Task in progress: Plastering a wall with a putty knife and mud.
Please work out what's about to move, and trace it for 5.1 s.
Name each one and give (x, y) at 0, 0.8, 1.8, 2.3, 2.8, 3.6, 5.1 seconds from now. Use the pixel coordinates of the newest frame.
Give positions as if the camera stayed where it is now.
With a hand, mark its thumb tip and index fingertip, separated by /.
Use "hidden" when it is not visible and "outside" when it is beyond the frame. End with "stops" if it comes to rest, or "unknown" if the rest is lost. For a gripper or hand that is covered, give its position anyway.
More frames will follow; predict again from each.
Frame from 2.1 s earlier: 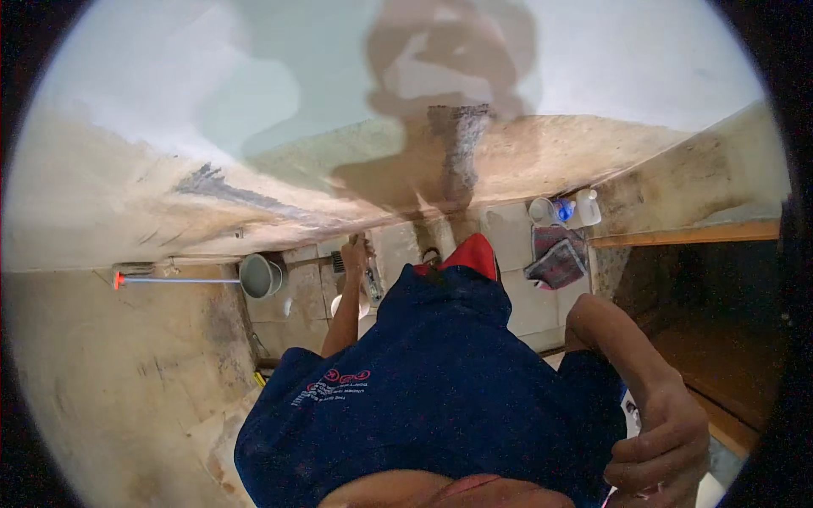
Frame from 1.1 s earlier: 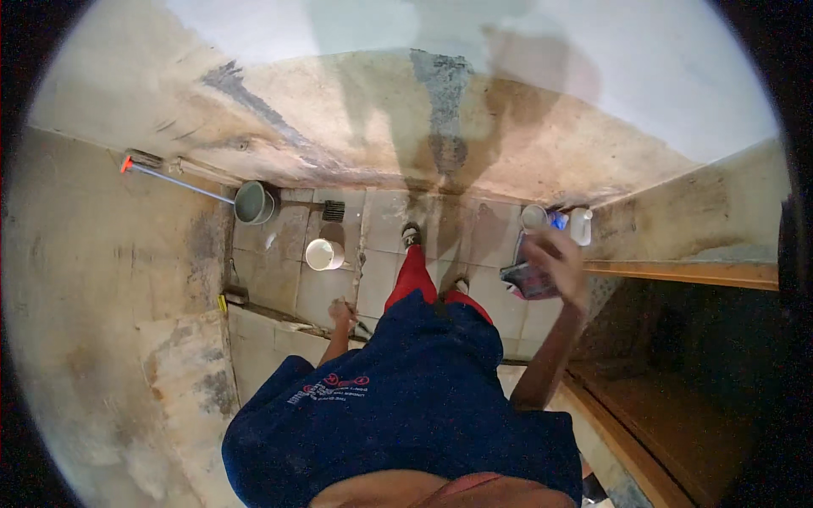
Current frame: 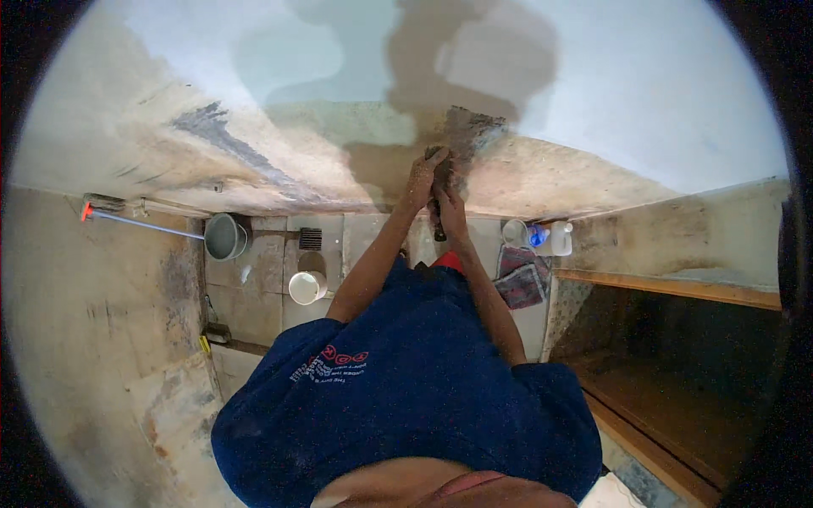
putty knife: (437, 190) (435, 172) (439, 167) (445, 147) (440, 167) (443, 161) (440, 151)
left hand: (446, 150)/(454, 153) (441, 143)/(443, 149) (445, 137)/(447, 150) (456, 117)/(455, 133) (444, 140)/(448, 150) (450, 130)/(451, 145) (446, 120)/(446, 137)
right hand: (440, 182)/(432, 188) (433, 174)/(424, 182) (435, 174)/(432, 171) (441, 157)/(440, 166) (436, 171)/(427, 183) (436, 168)/(436, 174) (436, 161)/(430, 173)

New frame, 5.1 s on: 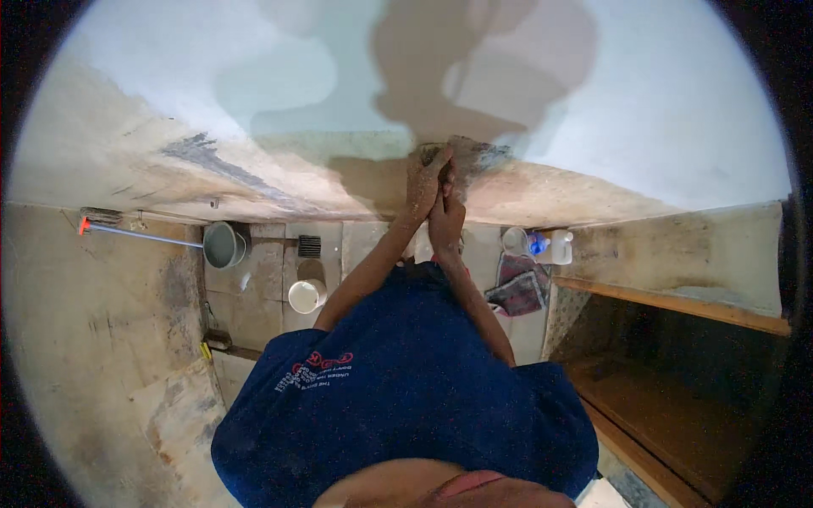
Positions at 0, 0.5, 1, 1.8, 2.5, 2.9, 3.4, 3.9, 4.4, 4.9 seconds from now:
putty knife: (442, 175) (443, 174) (444, 180) (444, 179) (444, 177) (442, 179) (445, 173) (437, 193) stops
left hand: (449, 145)/(449, 163) (448, 143)/(449, 162) (450, 152)/(451, 170) (455, 149)/(453, 164) (451, 148)/(450, 165) (451, 150)/(451, 167) (455, 139)/(453, 158) (445, 168)/(446, 167) stops
right hand: (438, 184)/(431, 194) (443, 179)/(440, 172) (439, 192)/(436, 195) (438, 186)/(433, 193) (438, 187)/(433, 200) (438, 188)/(432, 196) (440, 178)/(433, 181) (433, 193)/(430, 204) stops

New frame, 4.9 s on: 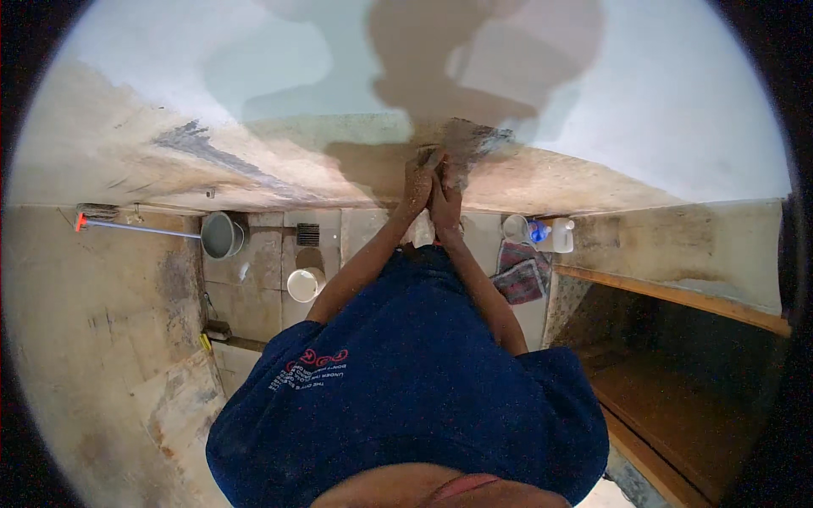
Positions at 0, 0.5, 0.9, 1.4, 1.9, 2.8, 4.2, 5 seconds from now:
putty knife: (436, 175) (435, 174) (437, 175) (413, 197) (432, 183) (434, 177) (433, 166) (436, 176)
left hand: (442, 149)/(447, 155) (441, 148)/(444, 159) (441, 148)/(446, 156) (383, 146)/(407, 155) (438, 153)/(447, 159) (438, 149)/(442, 158) (436, 141)/(439, 149) (443, 146)/(445, 159)
right hand: (431, 175)/(431, 188) (428, 178)/(429, 175) (432, 177)/(433, 191) (422, 189)/(414, 197) (432, 187)/(427, 192) (434, 183)/(428, 202) (436, 176)/(428, 192) (436, 183)/(431, 195)

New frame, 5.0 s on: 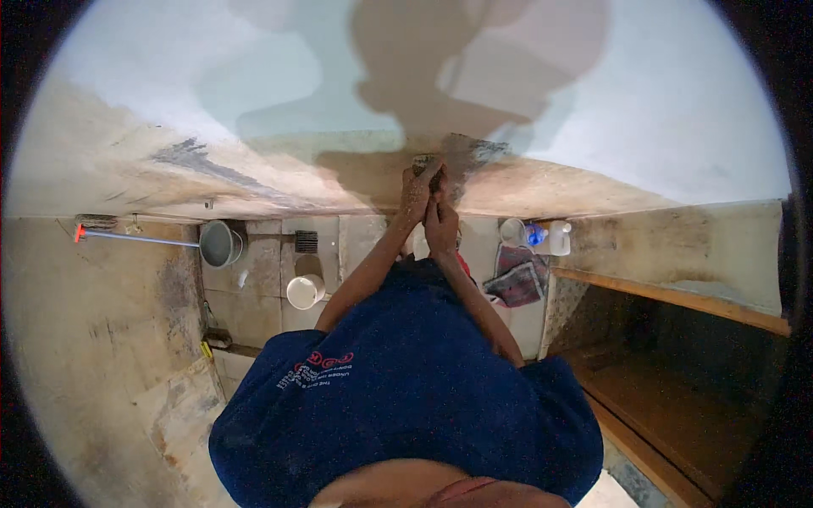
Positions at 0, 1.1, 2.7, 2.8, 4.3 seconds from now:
left hand: (440, 157)/(442, 170) (445, 154)/(446, 165) (439, 152)/(441, 163) (437, 151)/(438, 161) (438, 143)/(441, 151)
right hand: (434, 193)/(428, 204) (433, 187)/(428, 195) (433, 189)/(434, 181) (432, 187)/(432, 179) (430, 177)/(422, 192)

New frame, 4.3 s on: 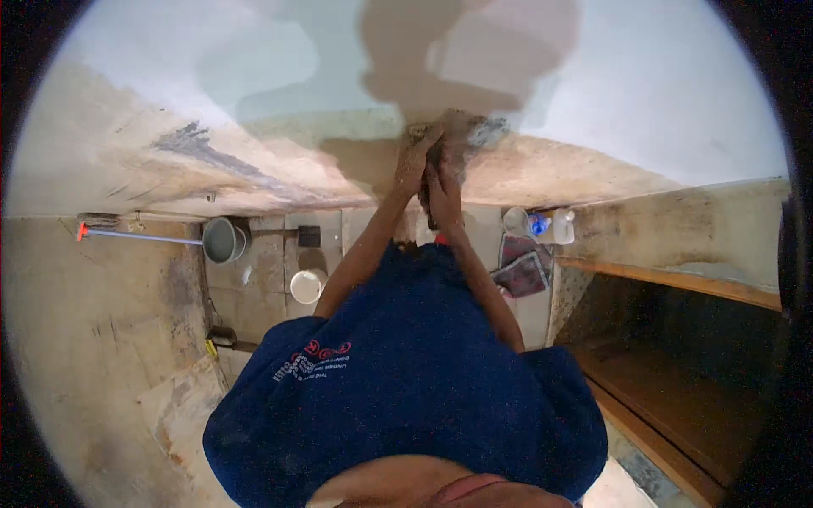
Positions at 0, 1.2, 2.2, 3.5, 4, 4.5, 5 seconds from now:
right hand: (432, 160)/(424, 176) (437, 165)/(431, 168) (436, 165)/(429, 173) (432, 161)/(426, 171) (434, 161)/(425, 169) (437, 154)/(431, 156) (433, 158)/(427, 165)

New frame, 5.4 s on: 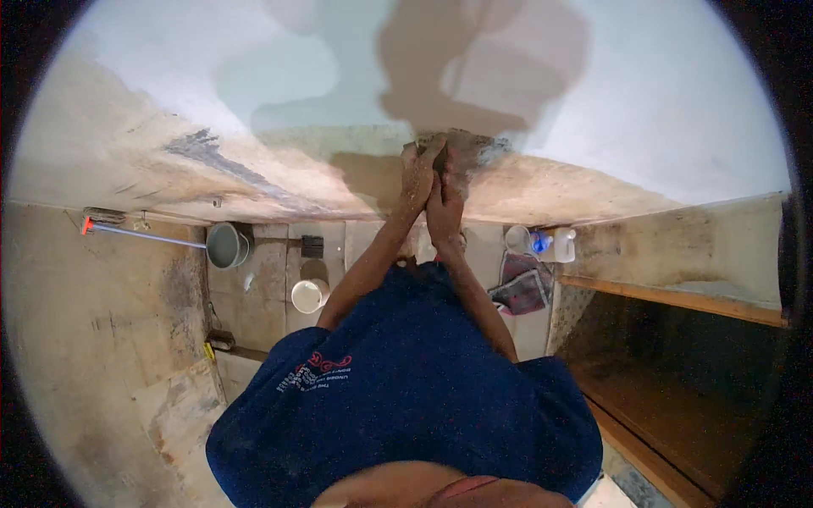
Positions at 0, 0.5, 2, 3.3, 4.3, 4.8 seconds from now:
putty knife: (438, 165) (442, 163) (442, 164) (447, 165) (454, 161) (444, 165)
left hand: (439, 137)/(448, 150) (443, 133)/(448, 148) (448, 140)/(448, 146) (450, 133)/(455, 150) (461, 132)/(464, 148) (448, 139)/(453, 154)
right hand: (438, 174)/(430, 185) (442, 168)/(435, 176) (440, 168)/(434, 171) (442, 175)/(442, 178) stops

